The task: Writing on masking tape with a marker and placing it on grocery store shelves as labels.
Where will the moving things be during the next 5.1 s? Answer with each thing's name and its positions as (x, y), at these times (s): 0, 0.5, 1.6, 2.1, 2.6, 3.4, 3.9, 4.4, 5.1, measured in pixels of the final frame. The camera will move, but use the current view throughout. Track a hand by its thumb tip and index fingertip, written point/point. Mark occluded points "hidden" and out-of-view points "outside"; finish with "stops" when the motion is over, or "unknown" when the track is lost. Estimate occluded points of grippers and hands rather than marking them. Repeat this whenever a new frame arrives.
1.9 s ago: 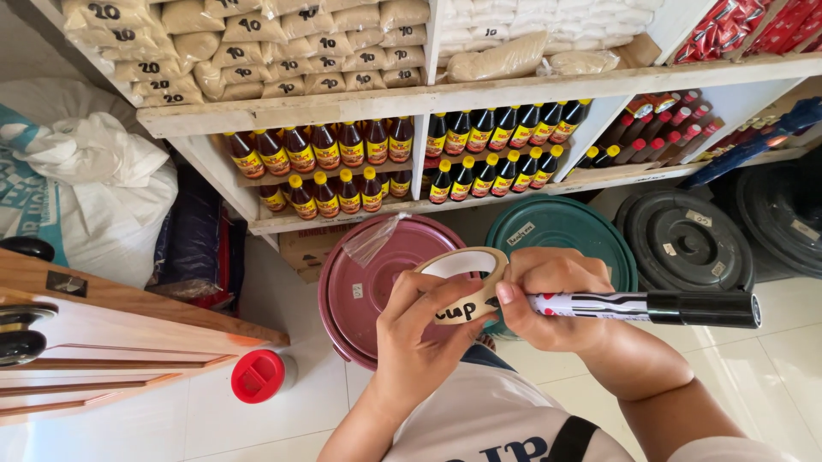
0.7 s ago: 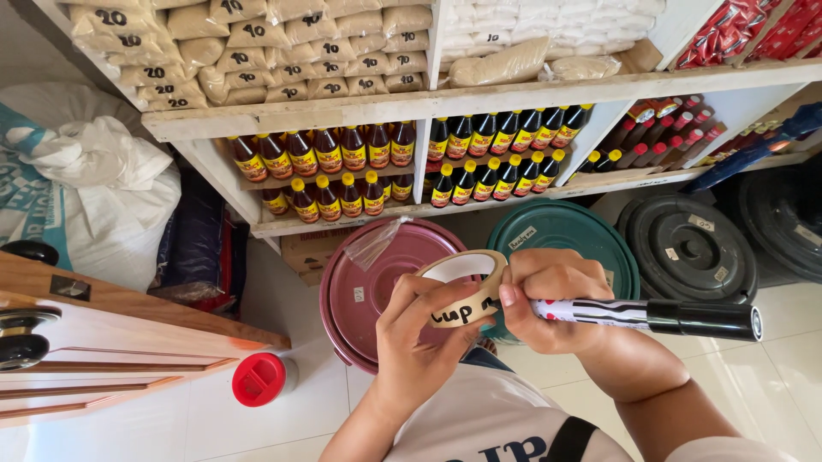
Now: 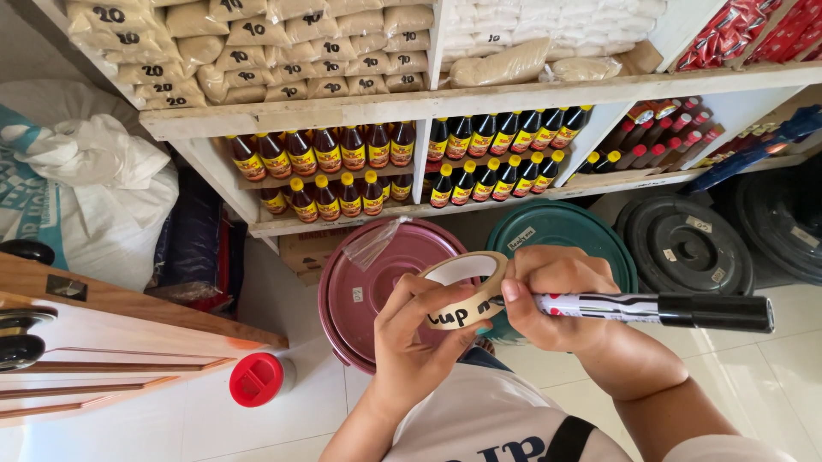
black marker pen: (646, 309) (653, 313) (665, 300) (653, 269) (648, 262) (653, 263) (653, 267) (657, 280) (663, 266)
left hand: (484, 327)/(468, 289) (486, 330)/(468, 293) (485, 336)/(468, 298) (479, 328)/(464, 290) (477, 322)/(458, 286) (467, 325)/(452, 291) (466, 325)/(452, 291) (469, 328)/(452, 296) (455, 340)/(441, 306)
right hand: (505, 280)/(536, 291) (512, 276)/(539, 289) (521, 277)/(548, 288) (525, 274)/(552, 278) (521, 254)/(548, 263) (528, 264)/(554, 270) (525, 265)/(553, 269) (521, 270)/(548, 277) (532, 273)/(553, 287)

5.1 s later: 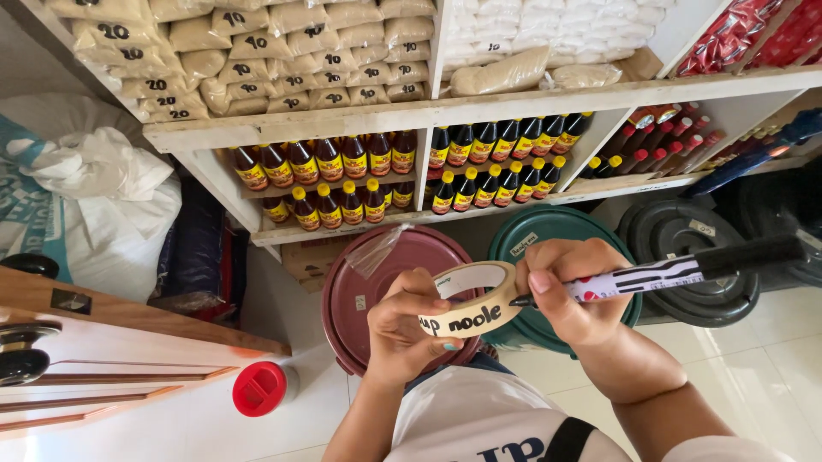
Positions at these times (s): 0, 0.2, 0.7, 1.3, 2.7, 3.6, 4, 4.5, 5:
roll of masking tape: (471, 298) (471, 299) (466, 301) (466, 303) (460, 276) stops
black marker pen: (668, 273) (663, 282) (663, 293) (638, 283) (611, 315) (604, 324) (607, 324) (628, 288) (617, 302)
left hand: (459, 346)/(444, 312) (460, 349)/(445, 315) (458, 351)/(441, 314) (437, 338)/(425, 303) (478, 310)/(470, 283) stops
right hand: (536, 280)/(557, 294) (528, 279)/(556, 286) (526, 280)/(551, 290) (571, 282)/(572, 250) (488, 280)/(517, 283) (485, 280)/(516, 289) (491, 279)/(519, 290) (509, 267)/(536, 277) (499, 267)/(526, 276)

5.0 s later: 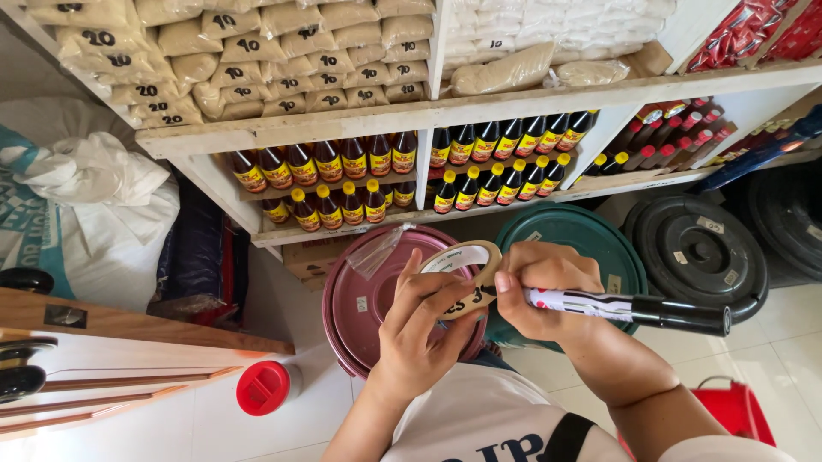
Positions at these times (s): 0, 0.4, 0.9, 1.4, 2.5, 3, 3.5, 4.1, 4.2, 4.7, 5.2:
roll of masking tape: (462, 277) (461, 277) (460, 275) (457, 277) (509, 217) (508, 201) (561, 207) (551, 210) (543, 216) (470, 226) (418, 228)
black marker pen: (619, 308) (615, 302) (613, 293) (557, 230) (590, 206) (790, 101) outside (743, 82) (725, 34) (623, 73) (621, 70)
left hand: (480, 312)/(467, 285) (480, 312)/(466, 286) (480, 312)/(466, 286) (469, 292)/(442, 227) (545, 244)/(530, 233) (516, 208)/(520, 200) (542, 204)/(554, 196) (540, 201)/(554, 198) (542, 212)/(548, 209) (476, 229)/(455, 215) (429, 244)/(413, 228)
right hand: (497, 271)/(525, 280) (499, 271)/(527, 282) (497, 263)/(523, 270) (558, 291)/(559, 296) (542, 261)/(530, 242) (697, 150)/(655, 181) (720, 147)/(673, 175) (694, 110)/(634, 115) (689, 54)/(661, 53) (595, 87)/(602, 73) (478, 255)/(479, 253)

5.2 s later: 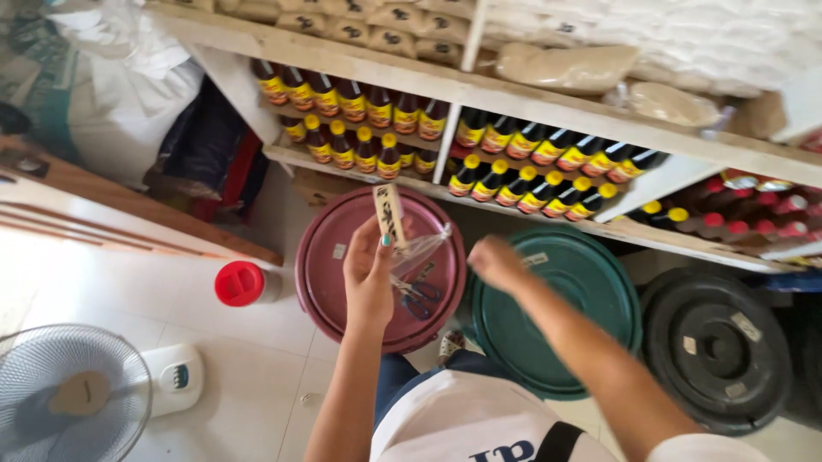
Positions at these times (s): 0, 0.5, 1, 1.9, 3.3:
roll of masking tape: (389, 217) (352, 209) (342, 186) (530, 252) (575, 269)
blue-handled scissors: (414, 293) (420, 293) (425, 306) (618, 429) (737, 314)
left hand: (390, 239)/(387, 214) (373, 261)/(337, 196) (362, 255)/(329, 187) (527, 290)/(484, 198) (548, 277)/(557, 186)
right hand: (473, 261)/(475, 260) (429, 311)/(438, 294) (434, 326)/(436, 316) (555, 297)/(586, 330) (590, 287)/(633, 283)

